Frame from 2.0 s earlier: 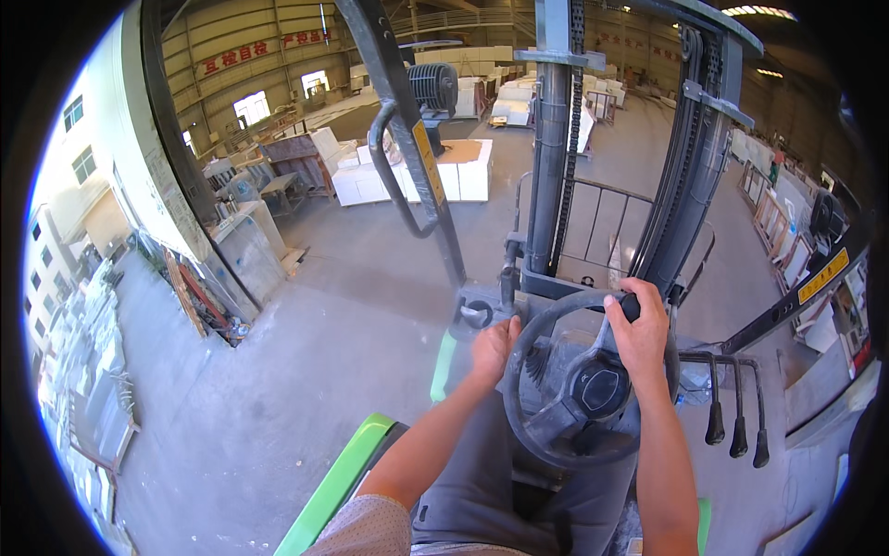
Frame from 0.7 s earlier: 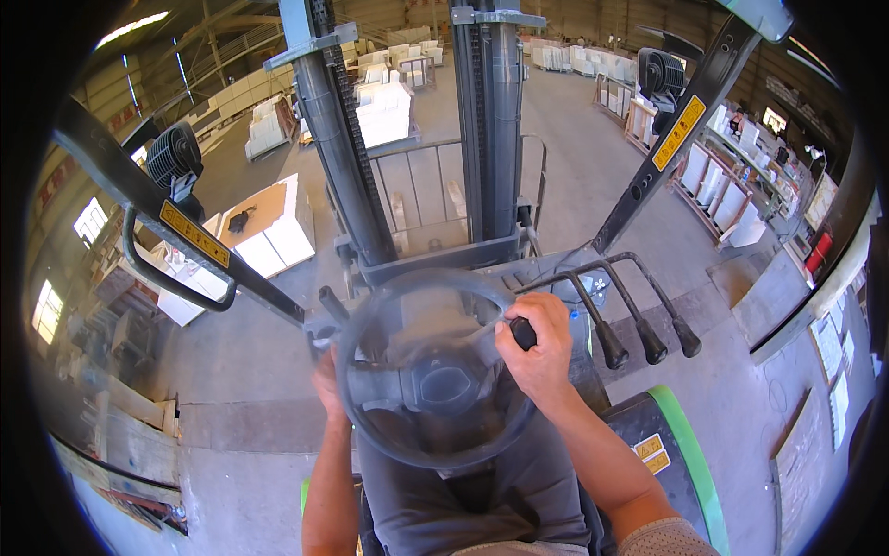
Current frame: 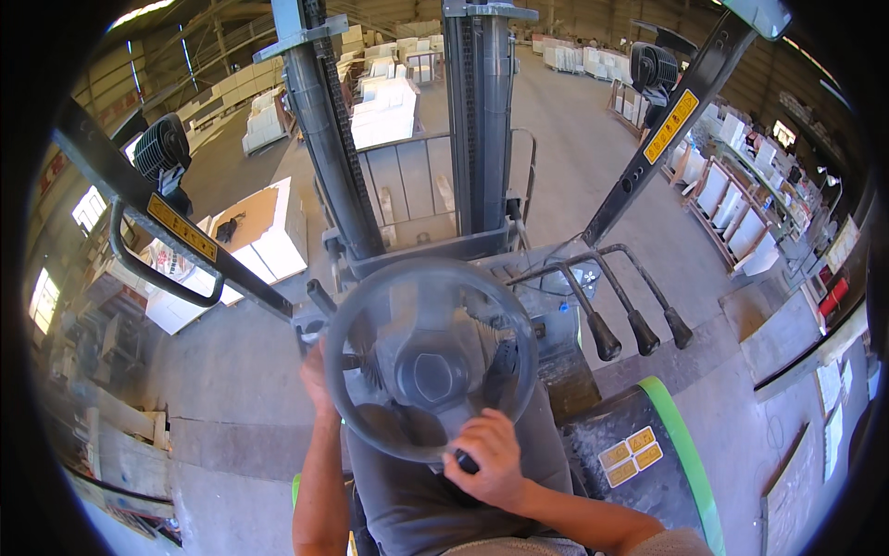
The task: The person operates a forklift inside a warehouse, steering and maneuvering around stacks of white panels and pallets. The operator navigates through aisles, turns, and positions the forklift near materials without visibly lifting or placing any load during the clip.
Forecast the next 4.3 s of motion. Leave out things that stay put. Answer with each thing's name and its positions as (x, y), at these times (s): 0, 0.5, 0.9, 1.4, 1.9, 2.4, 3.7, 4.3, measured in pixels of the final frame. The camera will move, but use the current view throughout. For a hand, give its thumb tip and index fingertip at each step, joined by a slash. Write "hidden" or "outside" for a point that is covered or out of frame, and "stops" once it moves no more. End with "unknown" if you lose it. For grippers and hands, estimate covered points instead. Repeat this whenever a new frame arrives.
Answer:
black steering wheel with knob: (431, 364) (418, 325) (408, 274) (405, 238) (404, 214) (403, 190) (401, 155) (401, 155)
left hand: (329, 355)/(335, 353) (325, 317)/(329, 317) (327, 292)/(332, 291) (331, 269)/(336, 267) (335, 231)/(342, 249) (342, 210)/(347, 226) (352, 182)/(353, 192) (351, 177)/(356, 190)
right hand: (447, 453)/(457, 445) (305, 329)/(312, 313) (410, 207)/(421, 196) (429, 188)/(437, 178) (389, 163)/(398, 155) (388, 149)/(395, 140) (429, 133)/(435, 126) (434, 134)/(439, 127)

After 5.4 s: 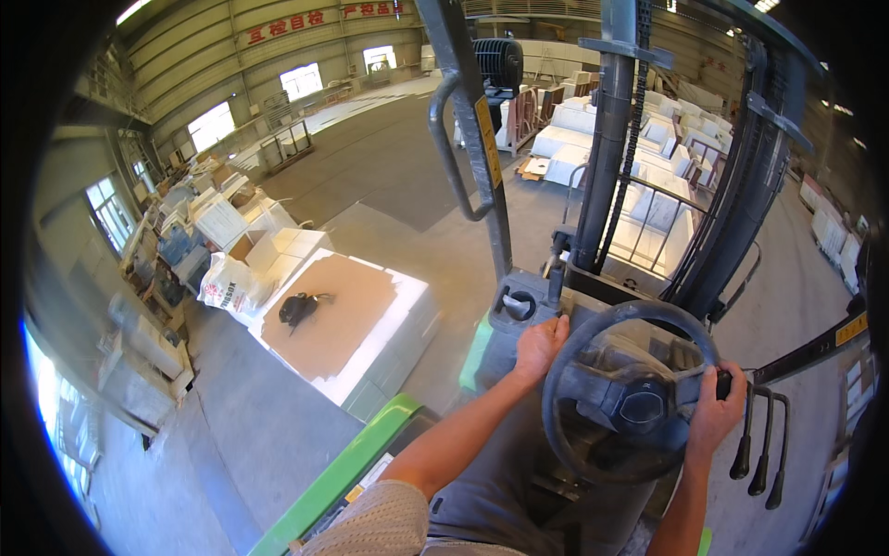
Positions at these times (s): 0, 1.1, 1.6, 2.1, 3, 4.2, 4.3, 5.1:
black steering wheel with knob: (632, 395) (631, 371) stops
black hydraulic tilt lever: (760, 470) (761, 432) (763, 462) (751, 476) (737, 464) stops
left hand: (564, 317)/(555, 334) (529, 317)/(526, 339) (547, 321)/(544, 340) (552, 325)/(549, 348) (530, 312)/(524, 337) stops
right hand: (711, 370)/(721, 365) (760, 409)/(766, 404) (770, 438)/(774, 433) (749, 473)/(751, 469) (732, 460)/(730, 461) stops

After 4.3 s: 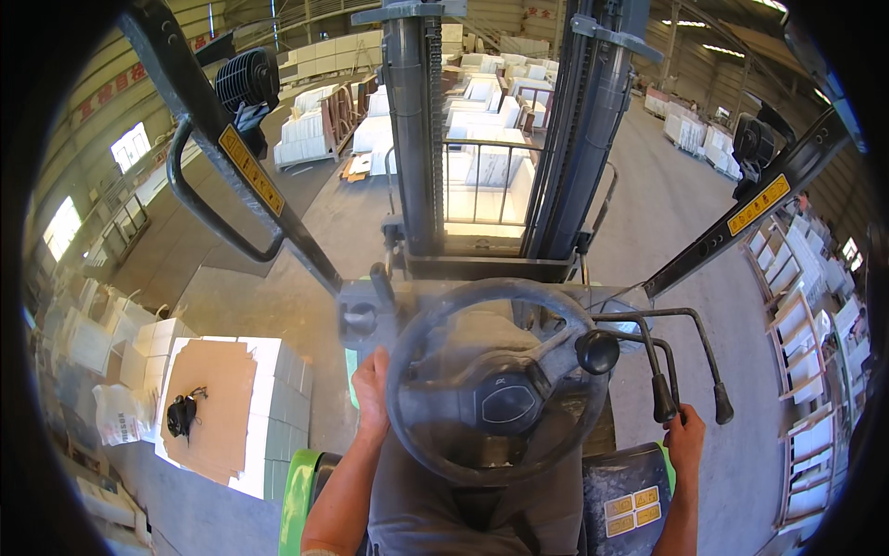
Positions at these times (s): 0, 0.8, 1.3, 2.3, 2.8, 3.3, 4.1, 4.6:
black hydraulic tilt lever: (678, 413) (677, 415) (678, 416) (696, 386) (701, 418) stops
black hydraulic lift lever: (661, 395) (661, 395) (661, 395) (661, 395) (666, 407) (660, 418) (662, 416) (673, 416)
left hand: (381, 348)/(386, 377) (382, 350)/(386, 378) (382, 350)/(387, 378) (380, 349)/(387, 377) (381, 360)/(389, 387) (383, 361)/(389, 386) (382, 361)/(390, 386) (394, 364)/(404, 379)
right hand: (673, 411)/(670, 410) (672, 415)/(670, 412) (673, 416)/(669, 415) (684, 393)/(698, 373) (660, 407)/(666, 389) (654, 421)/(660, 403) (656, 416)/(662, 397) (668, 409)/(673, 392)

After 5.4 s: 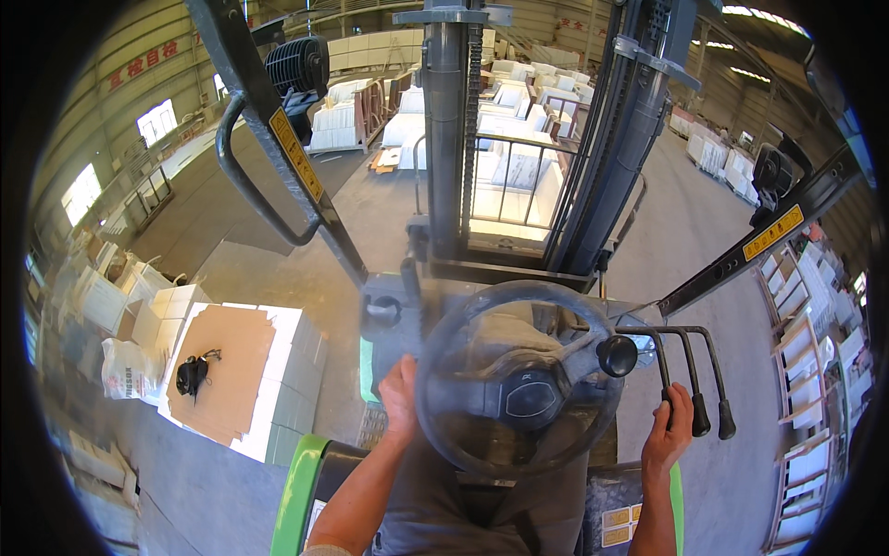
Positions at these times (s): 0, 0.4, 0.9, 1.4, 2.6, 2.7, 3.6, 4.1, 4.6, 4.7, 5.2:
black steering wheel with knob: (520, 382) (520, 382) (520, 382) (520, 382) (488, 466) (488, 466) (471, 460) (476, 478) (499, 485) stops
black hydraulic lift lever: (668, 407) (673, 428) (691, 451) (688, 464) (652, 503) stops
left hand: (405, 358)/(414, 374) (397, 383)/(408, 400) (418, 398)/(430, 410) (420, 408)/(430, 420) (370, 437)/(384, 439) (370, 435)/(384, 435) (349, 434)/(360, 437) (348, 453)/(357, 461) (353, 468)/(363, 476) stops
right hand: (667, 405)/(671, 392) (673, 428)/(677, 412) (690, 449)/(696, 433) (685, 460)/(692, 444) (537, 402)/(545, 399) (503, 393)/(511, 388) outside (562, 517)/(562, 509) (590, 480)/(594, 463) (589, 472)/(593, 455) (587, 459)/(593, 439)

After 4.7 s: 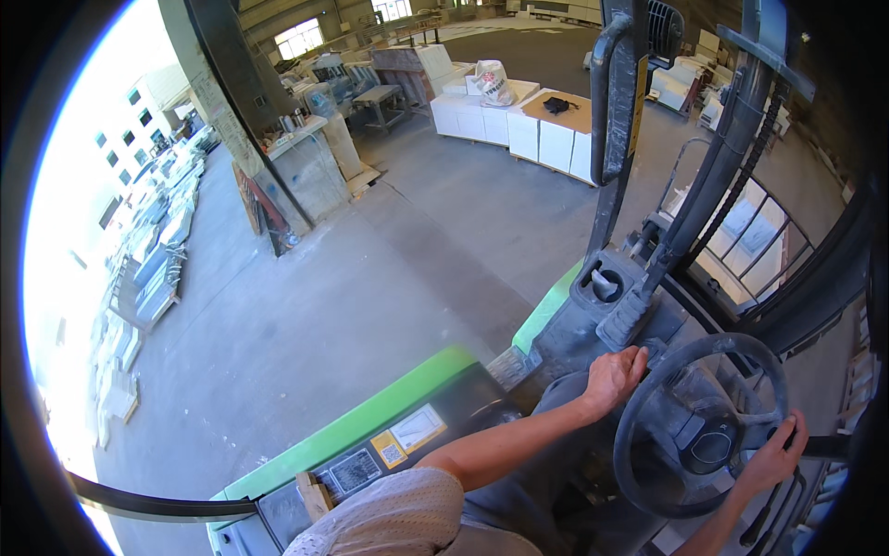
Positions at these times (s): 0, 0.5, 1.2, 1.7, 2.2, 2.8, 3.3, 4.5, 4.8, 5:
black steering wheel with knob: (703, 430) (706, 427) (700, 431) (671, 473) (622, 515) (580, 549) outside outside outside outside
left hand: (646, 350)/(634, 365) (646, 346)/(635, 361) (639, 343)/(629, 359) (616, 381)/(607, 394) (578, 414)/(568, 425) (526, 453)/(518, 461) (472, 487)/(466, 491) (318, 517)/(324, 519) (278, 487)/(284, 490) (262, 475)/(269, 480)
right hand: (794, 422)/(796, 414) (797, 412)/(800, 404) (789, 431)/(792, 425) (639, 554)/(646, 552) (500, 515)/(509, 509) (644, 530)/(665, 511) outside (257, 551)/(257, 550) (222, 508)/(213, 505) (207, 492)/(199, 489)

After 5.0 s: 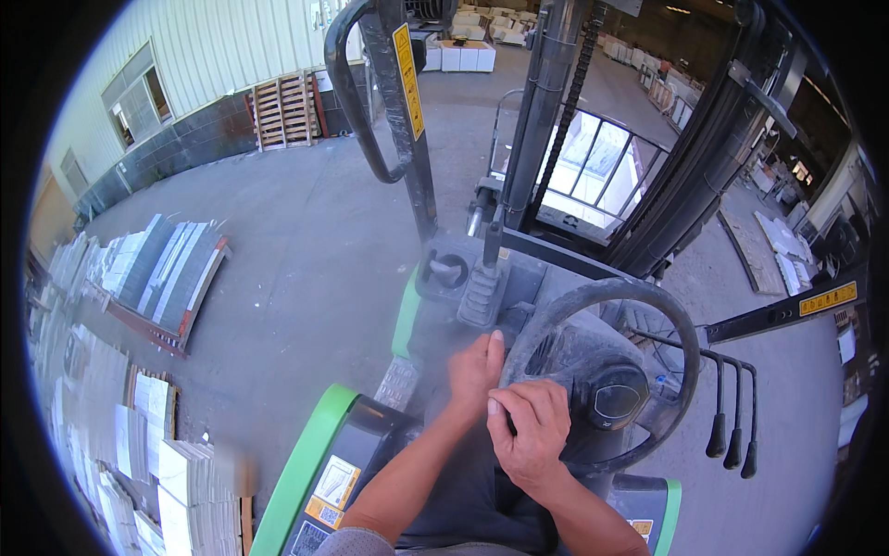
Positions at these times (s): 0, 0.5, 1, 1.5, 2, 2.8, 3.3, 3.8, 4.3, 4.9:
black steering wheel with knob: (601, 381) (568, 445) (554, 530) outside outside outside outside outside outside outside
left hand: (500, 334)/(495, 355) (436, 374)/(439, 392) (429, 445)/(430, 459) (412, 532)/(419, 536) outside outside (493, 544)/(493, 540) (491, 551)/(488, 553) (486, 550)/(483, 553) (487, 541)/(482, 538)
right hand: (498, 401)/(500, 393) (540, 342)/(540, 337) (657, 461)/(657, 455) outside unknown

